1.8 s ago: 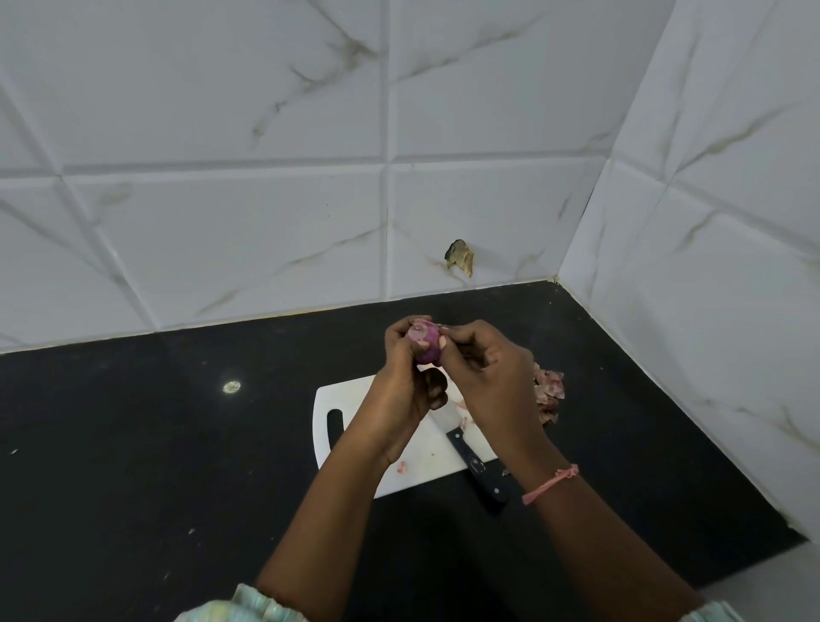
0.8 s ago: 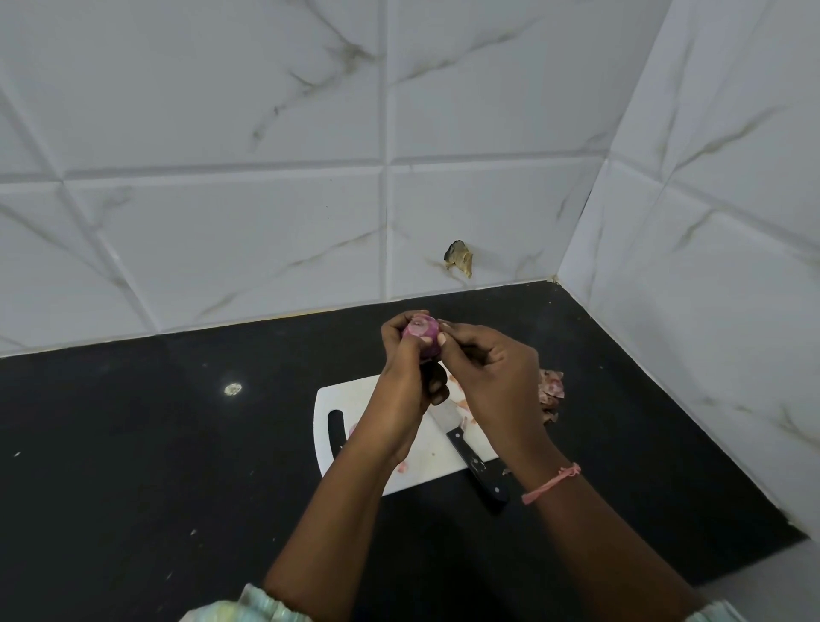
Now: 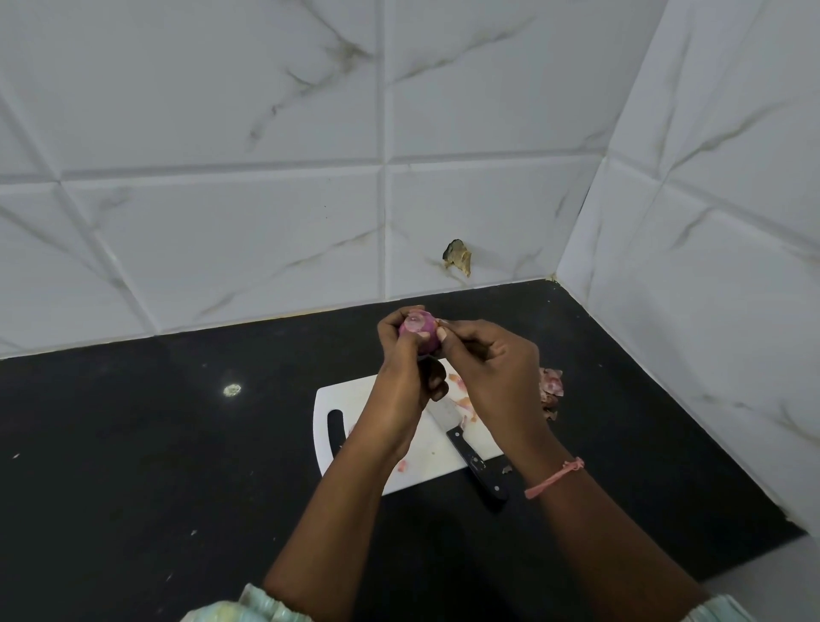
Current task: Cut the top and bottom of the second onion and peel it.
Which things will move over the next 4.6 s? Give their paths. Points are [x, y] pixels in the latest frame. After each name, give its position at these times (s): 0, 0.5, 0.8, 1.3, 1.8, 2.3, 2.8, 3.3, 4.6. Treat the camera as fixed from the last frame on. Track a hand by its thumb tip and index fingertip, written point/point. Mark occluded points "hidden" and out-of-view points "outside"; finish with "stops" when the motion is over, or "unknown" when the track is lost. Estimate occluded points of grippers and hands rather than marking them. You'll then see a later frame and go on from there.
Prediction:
left hand: [422, 326]/[425, 313] [424, 330]/[426, 316] [419, 326]/[422, 315] [424, 333]/[424, 315] [420, 326]/[423, 313] [412, 317]/[445, 337] [392, 320]/[432, 330] [398, 320]/[417, 331] [424, 328]/[427, 315]
right hand: [443, 335]/[440, 317] [443, 337]/[440, 325] [436, 335]/[437, 323] [443, 335]/[440, 324] [436, 330]/[438, 319] [443, 325]/[436, 323] [456, 323]/[447, 319] [478, 343]/[486, 329] [441, 331]/[443, 329]

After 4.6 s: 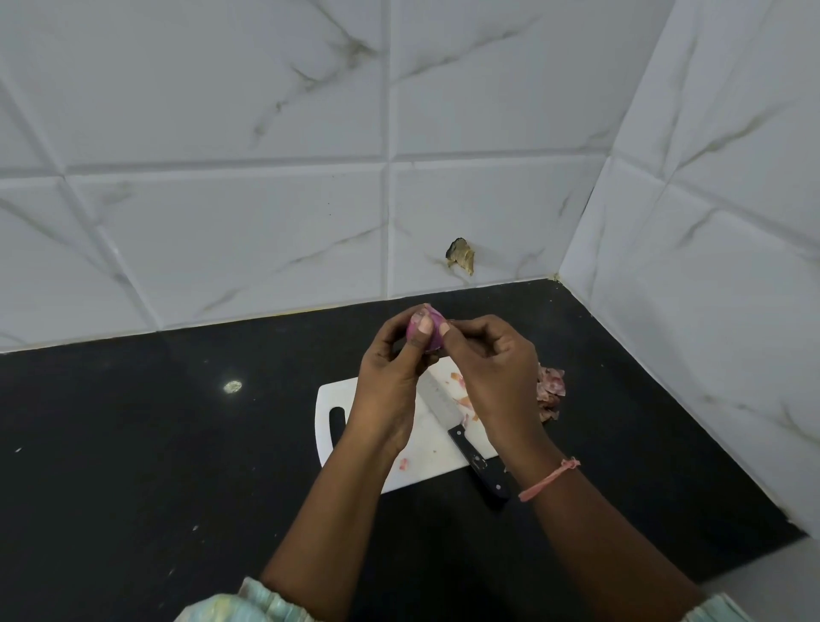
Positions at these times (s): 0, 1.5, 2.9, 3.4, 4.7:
left hand: [428, 326]/[431, 313] [405, 325]/[422, 310] [405, 328]/[430, 315] [415, 331]/[434, 320] [413, 322]/[412, 315]
right hand: [445, 329]/[447, 327] [438, 339]/[451, 311] [438, 333]/[433, 318] stops

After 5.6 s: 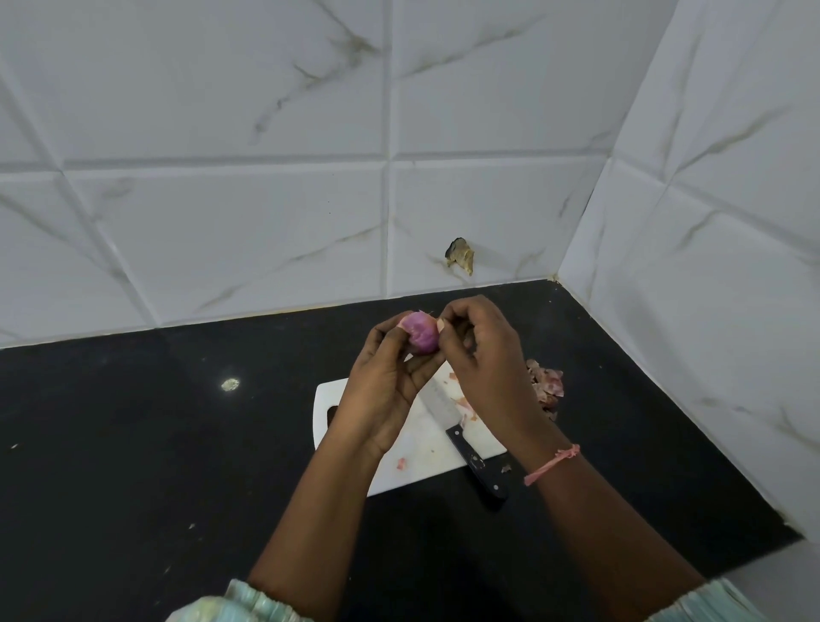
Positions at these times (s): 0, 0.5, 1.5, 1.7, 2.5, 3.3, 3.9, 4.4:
left hand: [410, 324]/[419, 315] [418, 329]/[419, 313] [414, 321]/[432, 323] [415, 326]/[429, 313] [426, 335]/[415, 312] [414, 333]/[420, 319] [418, 330]/[416, 311] [411, 331]/[422, 316]
right hand: [443, 323]/[441, 321] [476, 328]/[476, 324] [449, 323]/[449, 317] [465, 318]/[462, 314] [434, 338]/[436, 320] [438, 331]/[438, 324] [441, 322]/[441, 317] [480, 320]/[472, 313]

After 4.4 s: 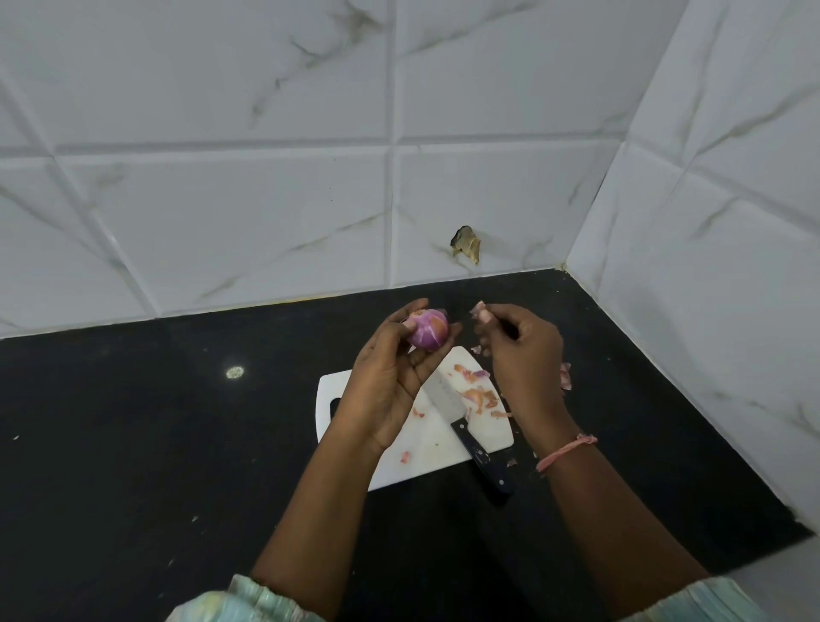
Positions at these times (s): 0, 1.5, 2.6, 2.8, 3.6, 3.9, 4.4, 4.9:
right hand: [487, 313]/[479, 305] [485, 323]/[486, 319] [450, 329]/[442, 317] [444, 331]/[434, 322] [449, 328]/[453, 319] [457, 328]/[453, 326] [451, 328]/[463, 322] [444, 325]/[435, 324]

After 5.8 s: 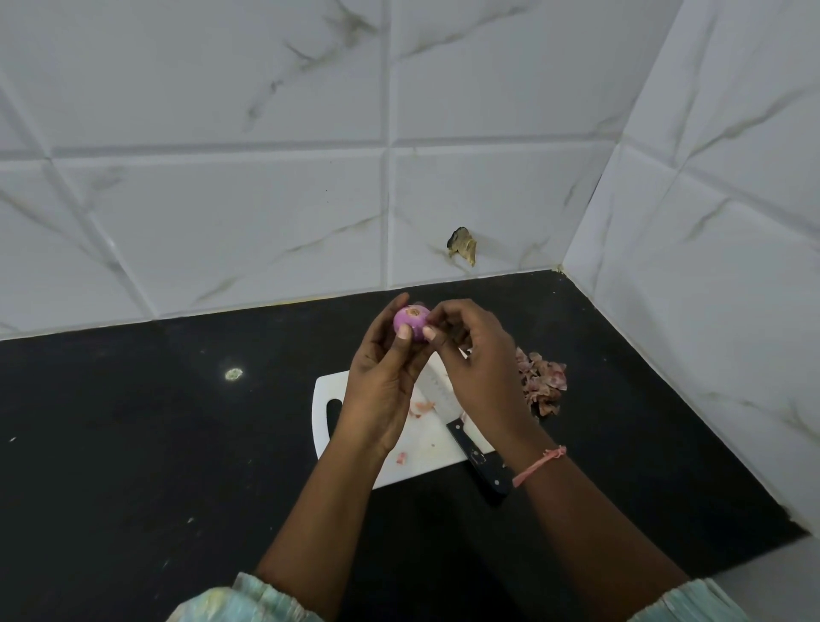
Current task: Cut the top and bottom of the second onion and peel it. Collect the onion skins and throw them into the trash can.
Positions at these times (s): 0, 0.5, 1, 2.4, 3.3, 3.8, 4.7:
small red onion: [413, 323] [410, 319] [409, 319] [401, 318] [344, 399] [332, 415] [327, 414]
black-handled kitchen knife: [455, 425] [455, 425] [455, 425] [455, 425] [455, 425] [455, 425] [503, 375]
left hand: [406, 328]/[407, 302] [405, 323]/[406, 299] [399, 319]/[405, 296] [381, 308]/[400, 310] [383, 403]/[348, 379] [370, 420]/[334, 398] [365, 417]/[328, 398]
right hand: [427, 328]/[429, 316] [432, 320]/[429, 314] [429, 324]/[427, 305] [467, 311]/[458, 303] [499, 401]/[479, 399] [499, 423]/[480, 426] [508, 401]/[514, 406]

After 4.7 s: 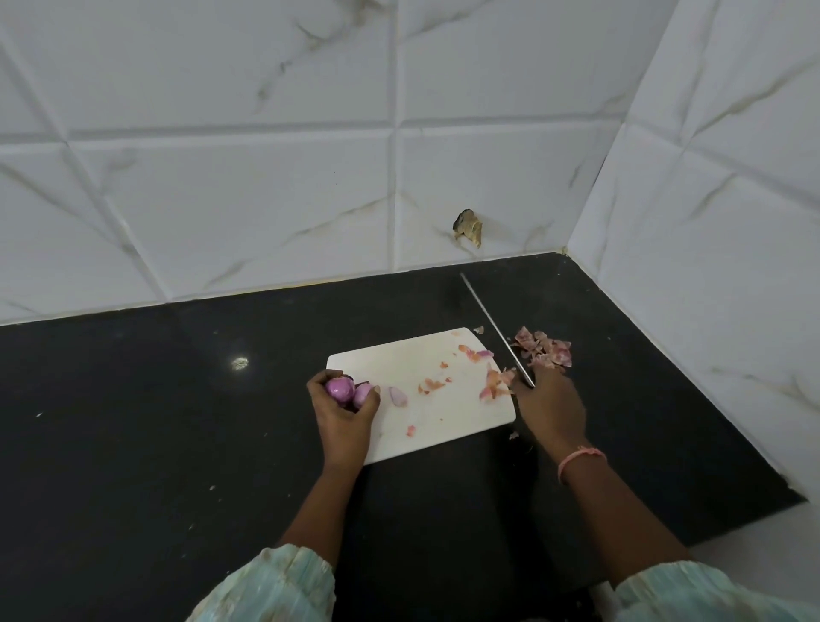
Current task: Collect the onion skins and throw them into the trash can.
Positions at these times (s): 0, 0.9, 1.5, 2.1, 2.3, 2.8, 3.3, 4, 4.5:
small red onion: [340, 389] [337, 390] [345, 386] [379, 372] [383, 373] [397, 355] [417, 348] stops
peeled red onion: [364, 395] [362, 395] [371, 392] [388, 384] [390, 399] [390, 399] hidden hidden hidden
black-handled kitchen knife: [510, 349] [410, 431] [530, 369] [446, 377] stops
onion skin scraps: [487, 380] [487, 380] [542, 357] [522, 307] stops
left hand: [375, 392]/[340, 374] [372, 392]/[337, 375] [381, 391]/[346, 371] [406, 380]/[377, 362] [390, 369]/[382, 363] [408, 369]/[395, 344] [414, 355]/[409, 331] [396, 334]/[417, 323] [403, 326]/[420, 320]
right hand: [514, 376]/[520, 381] [412, 440]/[420, 445] [530, 382]/[537, 384] [449, 400]/[455, 384] [447, 402]/[455, 384] [409, 355]/[407, 345] [453, 336]/[447, 338] [499, 334]/[490, 321] [427, 346]/[425, 339]

